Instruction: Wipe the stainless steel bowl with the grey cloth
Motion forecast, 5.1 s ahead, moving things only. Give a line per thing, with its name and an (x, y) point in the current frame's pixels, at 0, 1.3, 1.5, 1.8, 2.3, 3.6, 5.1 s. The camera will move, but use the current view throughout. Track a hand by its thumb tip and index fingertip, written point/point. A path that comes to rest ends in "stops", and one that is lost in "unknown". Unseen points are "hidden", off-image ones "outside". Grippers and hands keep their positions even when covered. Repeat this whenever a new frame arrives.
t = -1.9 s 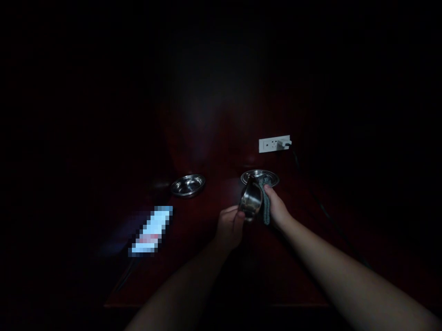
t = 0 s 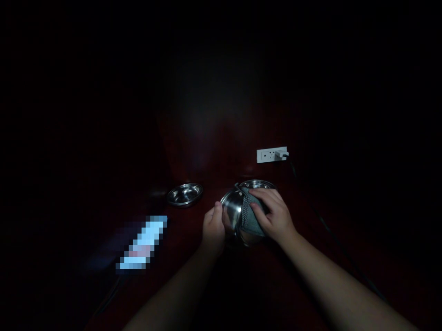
stainless steel bowl: (240, 216) (234, 211) (234, 211) (233, 211) (233, 211) (232, 210) (239, 209)
grey cloth: (252, 214) (254, 216) (254, 217) (254, 215) (254, 216) (254, 216) (258, 206)
left hand: (220, 201)/(231, 211) (214, 200)/(225, 208) (213, 200)/(224, 206) (213, 200)/(223, 206) (212, 200)/(222, 206) (211, 201)/(222, 204) (227, 208)/(231, 211)
right hand: (253, 206)/(249, 193) (253, 200)/(250, 196) (253, 200)/(250, 196) (253, 201)/(251, 195) (253, 201)/(252, 197) (253, 200)/(251, 200) (256, 204)/(259, 186)

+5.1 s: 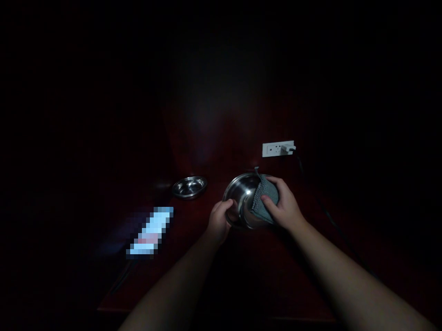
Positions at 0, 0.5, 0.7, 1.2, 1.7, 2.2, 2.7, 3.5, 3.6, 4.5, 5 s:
grey cloth: (264, 199) (261, 203) (260, 202) (256, 198) (256, 198) (260, 197) (258, 198) (264, 193) (257, 200) (256, 199) (255, 202)
left hand: (233, 200)/(236, 203) (237, 202)/(238, 202) (234, 196)/(236, 205) (230, 194)/(233, 205) (228, 194)/(230, 210) (228, 197)/(240, 202) (225, 195)/(237, 201) (239, 202)/(244, 197) (231, 202)/(234, 200) (223, 193)/(232, 200) (224, 194)/(228, 207)
right hand: (262, 196)/(265, 179) (256, 205)/(258, 183) (256, 207)/(257, 183) (254, 201)/(255, 180) (255, 197)/(258, 180) (260, 196)/(264, 180) (259, 195)/(263, 181) (261, 196)/(265, 179) (255, 201)/(259, 180) (256, 197)/(259, 180) (258, 193)/(257, 185)

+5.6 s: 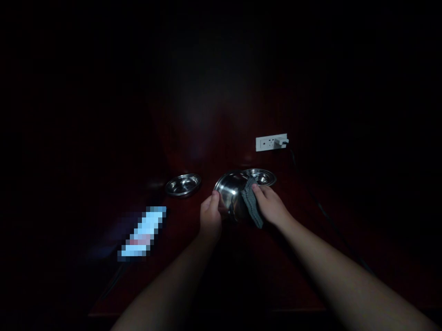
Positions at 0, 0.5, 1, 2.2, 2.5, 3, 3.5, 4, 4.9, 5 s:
stainless steel bowl: (233, 197) (238, 201) (233, 199) (235, 198) (235, 197) (233, 197) (234, 195) (234, 198) (239, 202) (237, 204)
grey cloth: (252, 201) (257, 200) (249, 197) (249, 189) (249, 188) (248, 188) (250, 192) (253, 194) (247, 199) (244, 201)
left hand: (217, 191)/(221, 207) (222, 192)/(224, 209) (215, 189)/(220, 202) (218, 188)/(227, 195) (219, 189)/(227, 195) (217, 189)/(225, 199) (215, 190)/(221, 203) (214, 189)/(221, 198) (224, 195)/(228, 199) (226, 195)/(229, 195)
right hand: (254, 184)/(249, 188) (261, 181)/(260, 187) (259, 187)/(253, 184) (253, 191)/(251, 177) (253, 190)/(250, 176) (252, 190)/(251, 177) (253, 188)/(250, 181) (254, 187)/(259, 185) (247, 203)/(254, 180) (245, 206)/(251, 182)

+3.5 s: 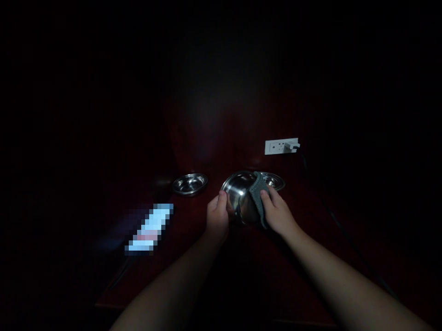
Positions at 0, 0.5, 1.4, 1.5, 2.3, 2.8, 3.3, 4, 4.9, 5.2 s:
stainless steel bowl: (242, 198) (242, 201) (247, 205) (245, 207) (247, 206) (245, 201) (247, 200) (247, 199) (248, 201) (248, 202)
grey cloth: (258, 196) (261, 197) (256, 202) (253, 205) (254, 203) stops
left hand: (223, 191)/(229, 204) (222, 190)/(229, 199) (232, 197)/(235, 201) (234, 197)/(237, 198) (223, 192)/(228, 204) (219, 192)/(224, 199) (227, 195)/(230, 193) (245, 209)/(229, 192) (244, 210)/(232, 196) (244, 209)/(234, 197)
right hand: (262, 192)/(259, 184) (263, 191)/(267, 189) (255, 207)/(264, 184) (253, 209)/(261, 185) (254, 206)/(263, 183) (258, 199)/(268, 184) (257, 202)/(268, 181) (267, 196)/(268, 181) stops

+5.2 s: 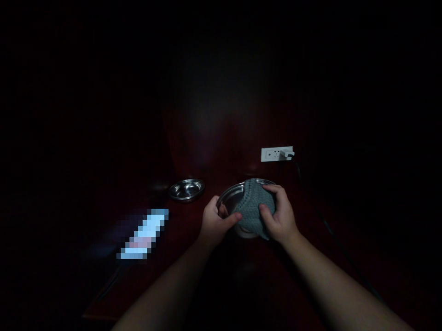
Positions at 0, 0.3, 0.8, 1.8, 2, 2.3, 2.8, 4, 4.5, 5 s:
grey cloth: (252, 208) (251, 205) (251, 208) (251, 209) (254, 206) (256, 205) (256, 205) (260, 203) (257, 206) (257, 206)
left hand: (240, 215)/(230, 203) (237, 210)/(230, 200) (241, 213)/(232, 203) (230, 202)/(229, 205) (223, 199)/(226, 201) (222, 198)/(227, 201) (226, 200)/(227, 204) (233, 205)/(228, 201) (224, 199)/(230, 202) (225, 199)/(230, 200)
right hand: (260, 205)/(263, 187) (258, 203)/(262, 187) (258, 207)/(253, 185) (251, 209)/(254, 184) (253, 205)/(258, 182) (255, 202)/(262, 182) (254, 206)/(259, 181) (257, 201)/(264, 179) (254, 206)/(258, 182) (254, 205)/(259, 182)

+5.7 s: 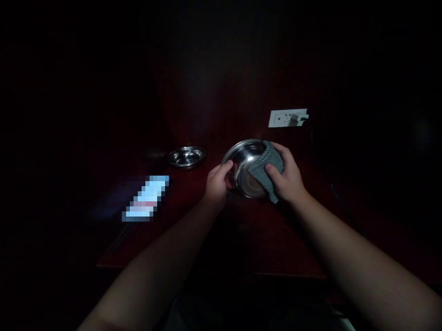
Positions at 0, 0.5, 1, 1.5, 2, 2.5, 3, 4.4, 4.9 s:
stainless steel bowl: (249, 168) (247, 168) (246, 166) (251, 162) (271, 157) (264, 152) (244, 160) (262, 175) (258, 167)
grey cloth: (267, 168) (265, 169) (265, 168) (273, 164) (288, 170) (271, 180) (248, 160) (275, 174) (270, 174)
left hand: (232, 162)/(235, 165) (230, 162)/(233, 165) (228, 161)/(230, 163) (234, 163)/(240, 170) (273, 189)/(279, 189) (258, 193)/(266, 177) (245, 174)/(245, 173) (271, 203)/(273, 197) (266, 196)/(271, 189)
right hand: (266, 166)/(271, 144) (265, 167)/(271, 145) (266, 164)/(272, 145) (281, 156)/(276, 152) (293, 154)/(265, 149) (275, 154)/(262, 163) (262, 164)/(263, 178) (277, 155)/(262, 157) unknown

